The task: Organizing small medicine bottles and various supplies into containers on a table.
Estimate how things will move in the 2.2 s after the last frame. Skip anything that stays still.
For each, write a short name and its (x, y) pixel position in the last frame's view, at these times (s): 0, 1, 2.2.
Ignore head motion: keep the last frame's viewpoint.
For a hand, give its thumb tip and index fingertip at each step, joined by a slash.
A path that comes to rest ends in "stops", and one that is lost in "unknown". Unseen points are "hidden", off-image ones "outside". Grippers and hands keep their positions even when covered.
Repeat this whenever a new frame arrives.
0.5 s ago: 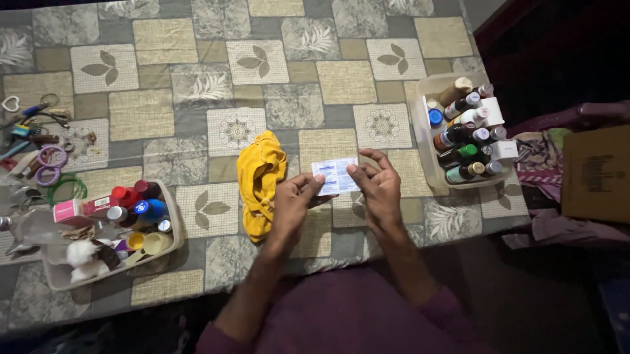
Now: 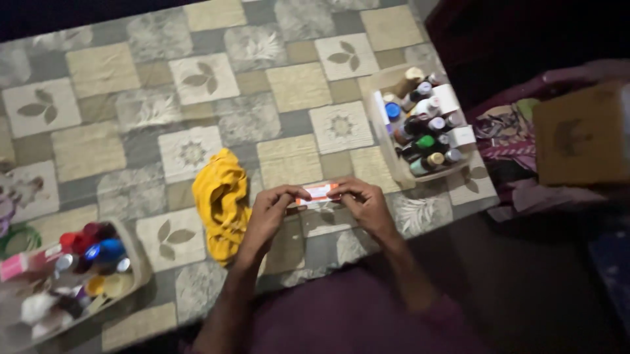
small white and orange medicine box: (317, 193) (397, 90) (393, 81)
left hand: (292, 195)/(305, 196) (389, 76)/(395, 65) (390, 110)/(397, 96)
right hand: (341, 196)/(333, 195) (389, 162)/(387, 153) (382, 164)/(380, 156)

